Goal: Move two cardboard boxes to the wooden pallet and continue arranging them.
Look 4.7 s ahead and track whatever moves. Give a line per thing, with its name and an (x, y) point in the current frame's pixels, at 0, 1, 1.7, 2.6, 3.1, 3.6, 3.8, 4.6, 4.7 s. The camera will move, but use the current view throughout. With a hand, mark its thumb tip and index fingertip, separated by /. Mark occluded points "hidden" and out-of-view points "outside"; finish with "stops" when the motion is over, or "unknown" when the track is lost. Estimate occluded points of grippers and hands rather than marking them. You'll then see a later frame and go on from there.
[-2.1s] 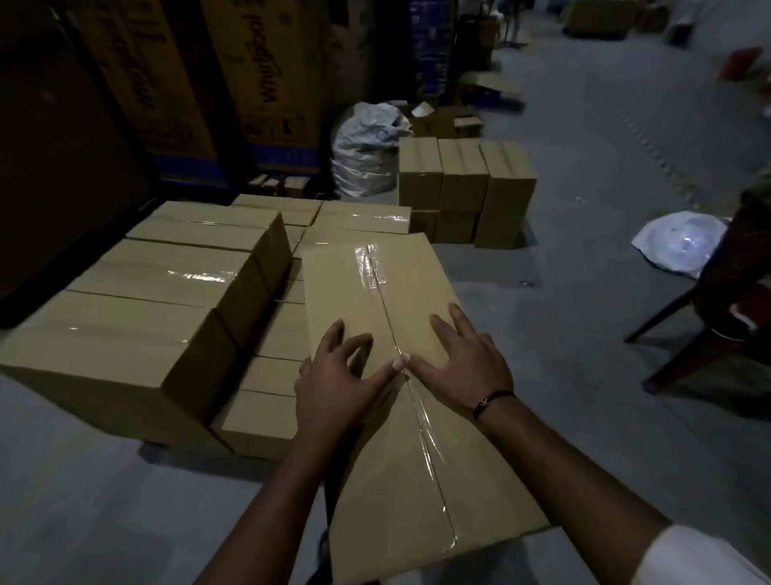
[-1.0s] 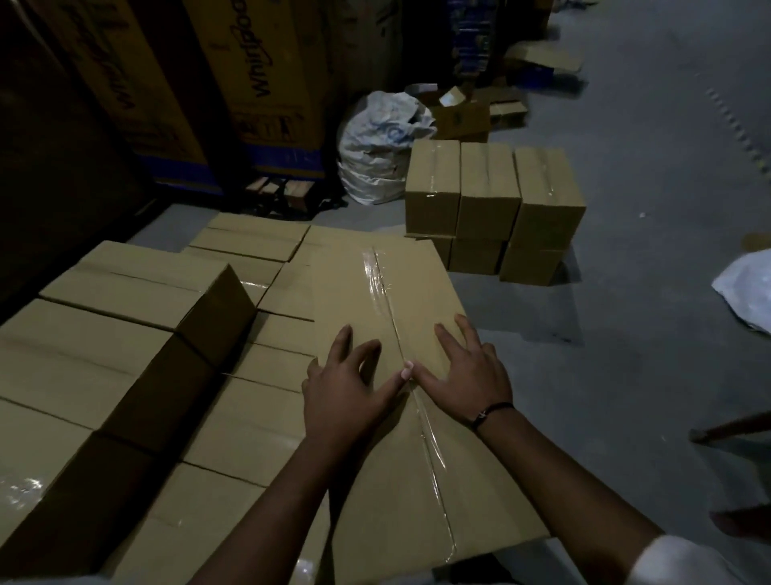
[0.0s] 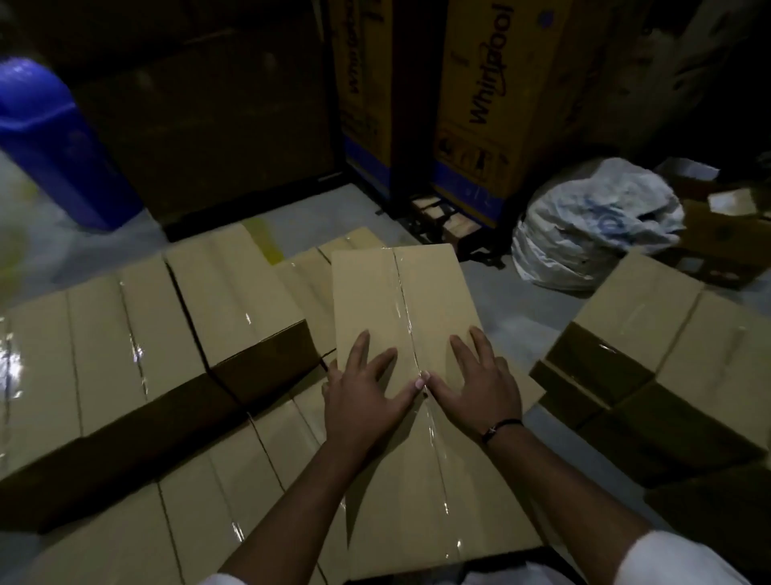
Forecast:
taped brown cardboard box: (422, 392) (415, 336) (401, 351) (356, 319) (323, 283) (313, 271) stops
left hand: (419, 377)/(391, 346) (446, 302)/(409, 290) (406, 320)/(381, 312) (345, 330)/(318, 306) (341, 335)/(313, 308) (308, 317)/(311, 313) stops
right hand: (426, 370)/(452, 332) (448, 291)/(443, 268) (418, 308)/(414, 289) (411, 357)/(393, 320) (377, 312)/(354, 290) (366, 298)/(343, 276) stops

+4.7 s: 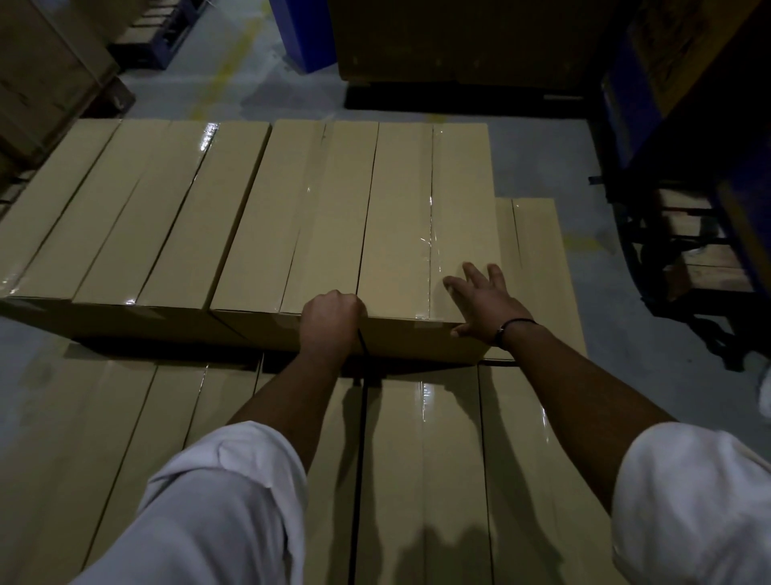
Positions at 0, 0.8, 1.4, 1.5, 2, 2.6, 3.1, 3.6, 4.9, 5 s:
left hand: (354, 314)/(359, 310) (350, 316)/(355, 313) (351, 317)/(358, 312) (351, 319)/(359, 311) (387, 392)/(381, 363) outside outside unknown
right hand: (460, 334)/(450, 278) (481, 333)/(451, 294) (479, 342)/(451, 296) (477, 360)/(453, 307) (472, 459)/(483, 398) outside outside unknown

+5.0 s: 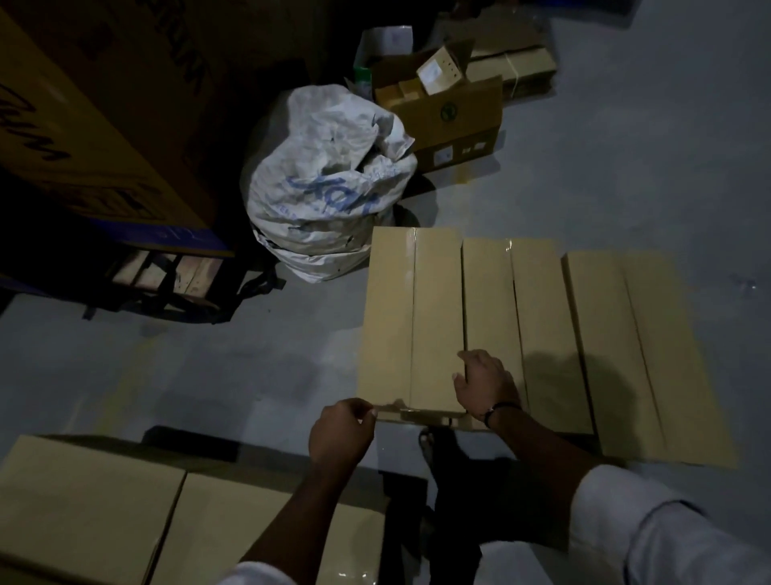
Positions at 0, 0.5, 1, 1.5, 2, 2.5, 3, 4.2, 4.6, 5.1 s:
taped brown cardboard box: (413, 320) (413, 320) (413, 320) (396, 327) (307, 366) (203, 531) outside (106, 521) (55, 543) (65, 535)
left hand: (374, 406)/(372, 405) (387, 357)/(382, 342) (394, 339)/(388, 311) (377, 351)/(367, 325) (303, 429)/(260, 404) outside outside outside outside outside
right hand: (456, 375)/(460, 354) (442, 334)/(451, 311) (417, 323)/(439, 295) (396, 322)/(410, 296) (294, 384)/(298, 341) outside/(128, 550) outside (24, 561)/(32, 510) (10, 552)/(13, 514) (147, 582)/(80, 550)

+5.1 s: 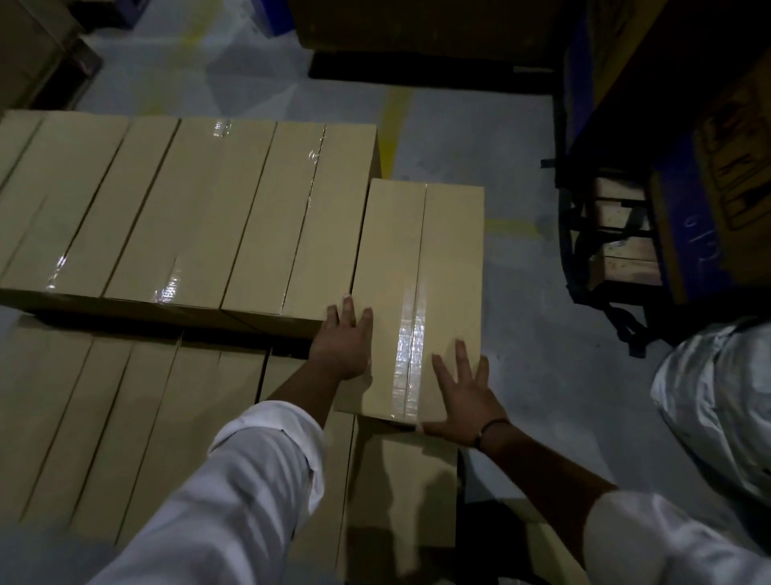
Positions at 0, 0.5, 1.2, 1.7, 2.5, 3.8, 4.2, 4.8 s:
taped brown cardboard box: (418, 296) (418, 248) (421, 230) (425, 230) (420, 234) (421, 235) (416, 255) (416, 255)
left hand: (370, 359)/(366, 305) (361, 365)/(359, 304) (348, 315)/(351, 308) (359, 317)/(354, 298) (352, 334)/(349, 297) (350, 346)/(350, 298) (366, 383)/(362, 340) (379, 563)/(382, 509)
right hand: (421, 430)/(436, 354) (446, 359)/(437, 299) (441, 338)/(439, 279) (444, 341)/(456, 278) (450, 342)/(454, 283) (449, 341)/(453, 290) (427, 379)/(441, 335) (452, 566)/(480, 512)

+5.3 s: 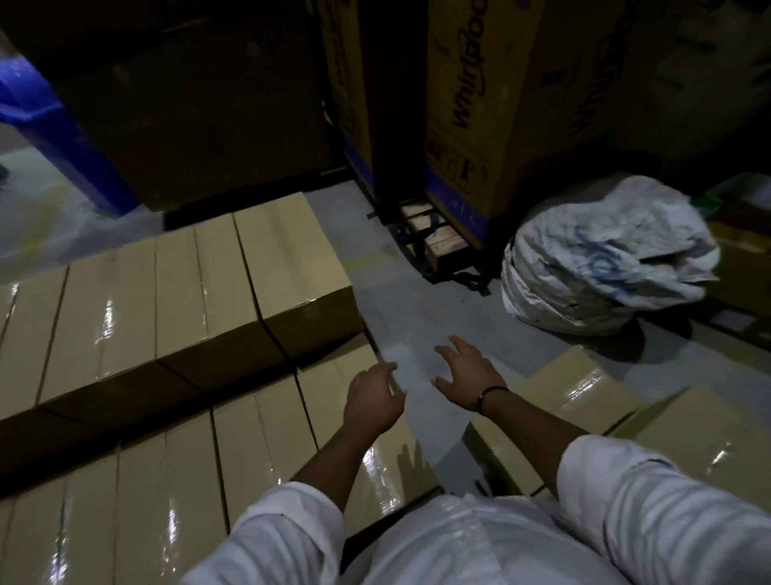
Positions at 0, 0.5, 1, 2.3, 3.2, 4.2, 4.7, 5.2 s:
taped brown cardboard box: (705, 449) (705, 449) (705, 449) (705, 449) (728, 490) (359, 528) (334, 474) (358, 413)
left hand: (404, 389)/(394, 366) (576, 436)/(565, 408) (685, 494)/(687, 460) (688, 487)/(685, 459) (704, 490)/(674, 454) outside/(301, 499) (330, 532)/(282, 461) (353, 471)/(316, 413)
right hand: (433, 376)/(439, 343) (618, 419)/(637, 393) outside (754, 552)/outside (724, 513)/(755, 508) (373, 527)/(394, 466) (347, 471)/(364, 421) (370, 417)/(380, 377)

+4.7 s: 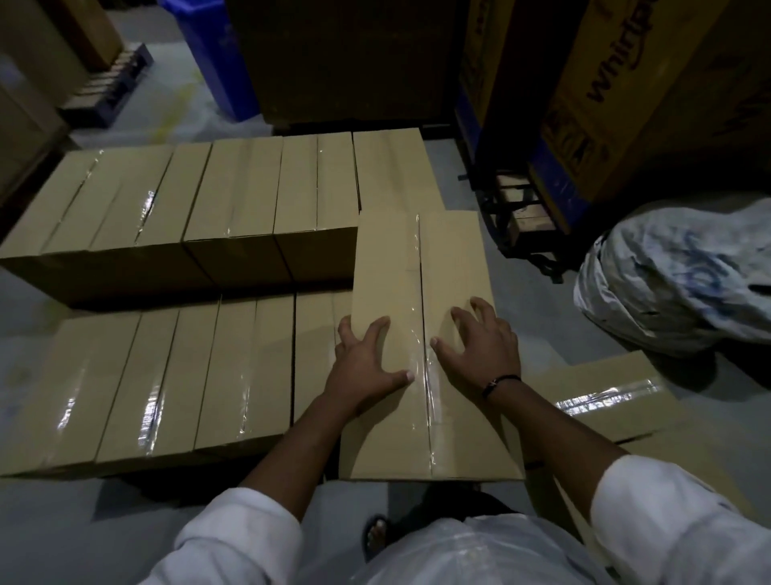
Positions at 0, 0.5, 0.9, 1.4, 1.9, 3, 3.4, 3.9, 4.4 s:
taped brown cardboard box: (425, 338) (439, 321) (429, 320) (422, 315) (417, 314) (420, 309) (420, 307) (421, 313) (417, 319)
left hand: (415, 374)/(387, 315) (431, 350)/(410, 300) (425, 344)/(403, 301) (418, 336)/(399, 298) (416, 360)/(399, 319) (402, 403)/(398, 365) (402, 403)/(397, 364) (414, 413)/(404, 372) (444, 431)/(437, 389)
right hand: (436, 339)/(455, 311) (453, 317)/(466, 291) (448, 313)/(456, 288) (444, 309)/(449, 286) (449, 337)/(452, 309) (462, 395)/(465, 367) (465, 394)/(467, 367) (472, 400)/(475, 374) (485, 412)/(491, 388)

